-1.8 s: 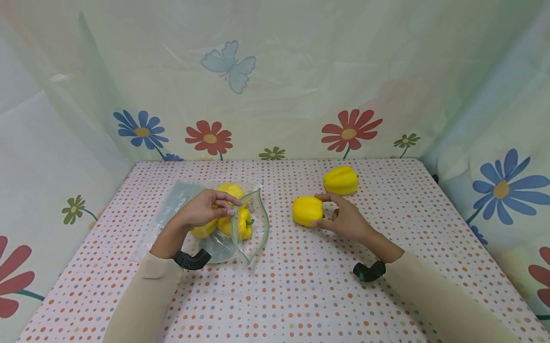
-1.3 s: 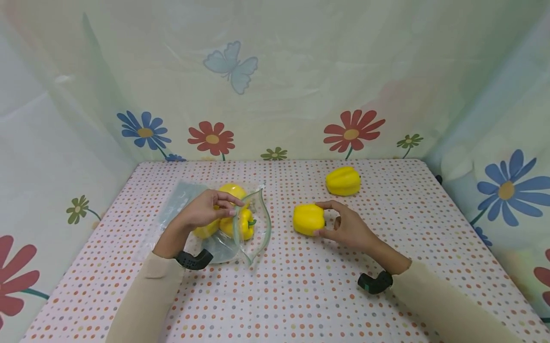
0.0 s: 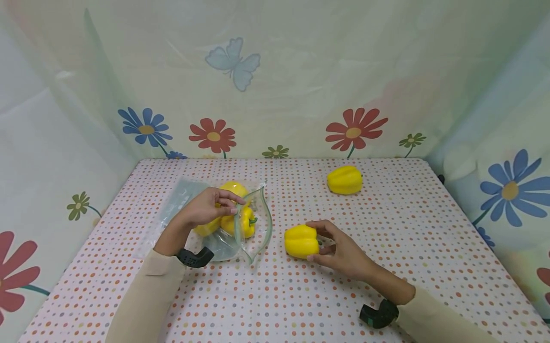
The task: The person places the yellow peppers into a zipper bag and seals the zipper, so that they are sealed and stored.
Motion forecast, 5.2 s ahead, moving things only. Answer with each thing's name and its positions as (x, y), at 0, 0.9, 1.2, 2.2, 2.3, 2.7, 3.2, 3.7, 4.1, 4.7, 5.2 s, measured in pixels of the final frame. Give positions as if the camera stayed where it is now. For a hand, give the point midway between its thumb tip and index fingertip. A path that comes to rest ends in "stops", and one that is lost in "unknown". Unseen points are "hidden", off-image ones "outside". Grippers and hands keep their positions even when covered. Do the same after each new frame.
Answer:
yellow bell pepper: (301, 241) (296, 243) (295, 242) (291, 238) (290, 237) (281, 232) (265, 230) (263, 231) (260, 231) (257, 226) (254, 225)
right hand: (319, 241) (312, 242) (310, 241) (307, 233) (307, 232) (298, 228) (284, 226) (282, 227) (278, 226) (275, 222) (271, 221)

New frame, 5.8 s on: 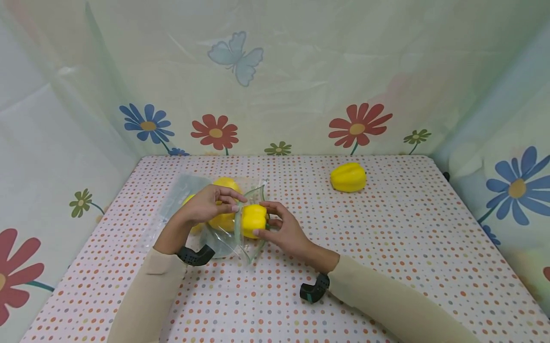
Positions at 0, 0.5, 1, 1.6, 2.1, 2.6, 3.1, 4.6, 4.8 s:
yellow bell pepper: (253, 221) (250, 224) (250, 226) (249, 225) (248, 223) (249, 217) (247, 216) (245, 210) (245, 210)
right hand: (269, 217) (266, 220) (268, 219) (267, 225) (267, 221) (265, 216) (263, 214) (261, 208) (261, 208)

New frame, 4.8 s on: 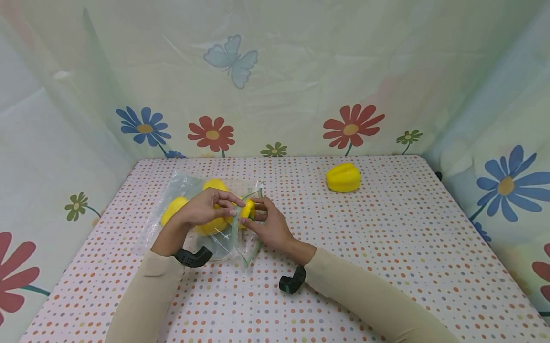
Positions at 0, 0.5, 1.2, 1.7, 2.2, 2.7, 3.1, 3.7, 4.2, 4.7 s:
right hand: (258, 209) (260, 210) (267, 216) (293, 211) (346, 165) (365, 162) (362, 168) (366, 172) stops

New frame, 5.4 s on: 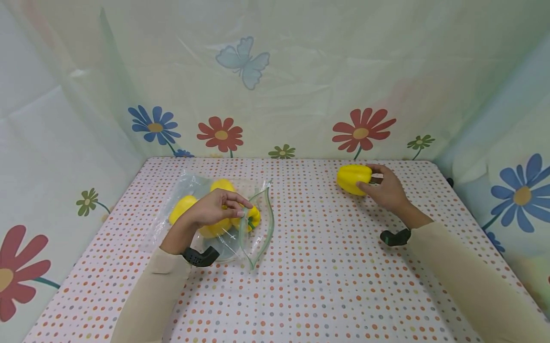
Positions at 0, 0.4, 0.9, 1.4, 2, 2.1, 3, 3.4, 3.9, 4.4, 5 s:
yellow bell pepper: (354, 180) (348, 179) (341, 183) (332, 185) (320, 196) (318, 197) (293, 218) (280, 229) (266, 230) (261, 230) (256, 231)
right hand: (374, 173) (367, 173) (361, 176) (355, 181) (344, 191) (342, 192) (316, 213) (302, 223) (288, 227) (282, 229) (278, 229)

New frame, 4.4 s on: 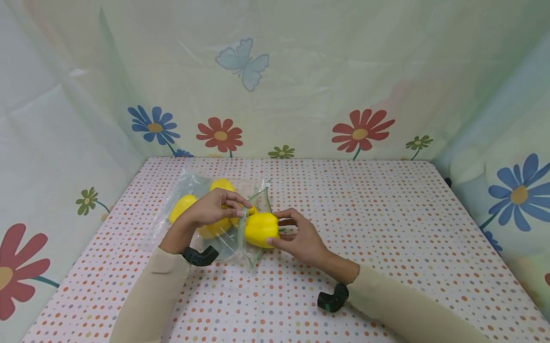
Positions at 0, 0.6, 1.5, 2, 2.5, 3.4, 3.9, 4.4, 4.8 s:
yellow bell pepper: (260, 230) (255, 230) (252, 232) (250, 234) (247, 233) (245, 229) stops
right hand: (282, 228) (277, 229) (273, 229) (273, 232) (271, 231) (270, 225) (270, 224) (268, 224) (265, 224)

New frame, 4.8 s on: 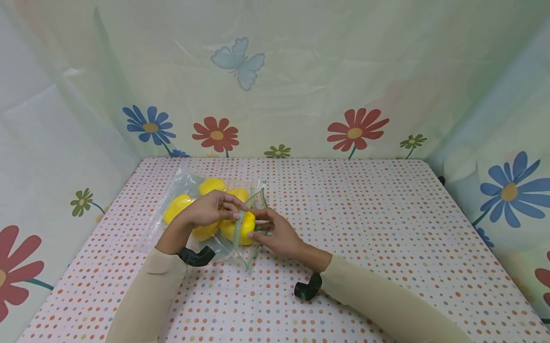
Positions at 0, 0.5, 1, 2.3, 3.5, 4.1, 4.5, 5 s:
clear zipper bag: (208, 219) (207, 219) (207, 219) (207, 219) (207, 219) (212, 219) (218, 220) (221, 220)
left hand: (255, 214) (255, 214) (255, 214) (254, 212) (262, 203) (266, 195) (267, 175) (275, 172)
right hand: (262, 223) (260, 223) (258, 224) (274, 219) (275, 187) stops

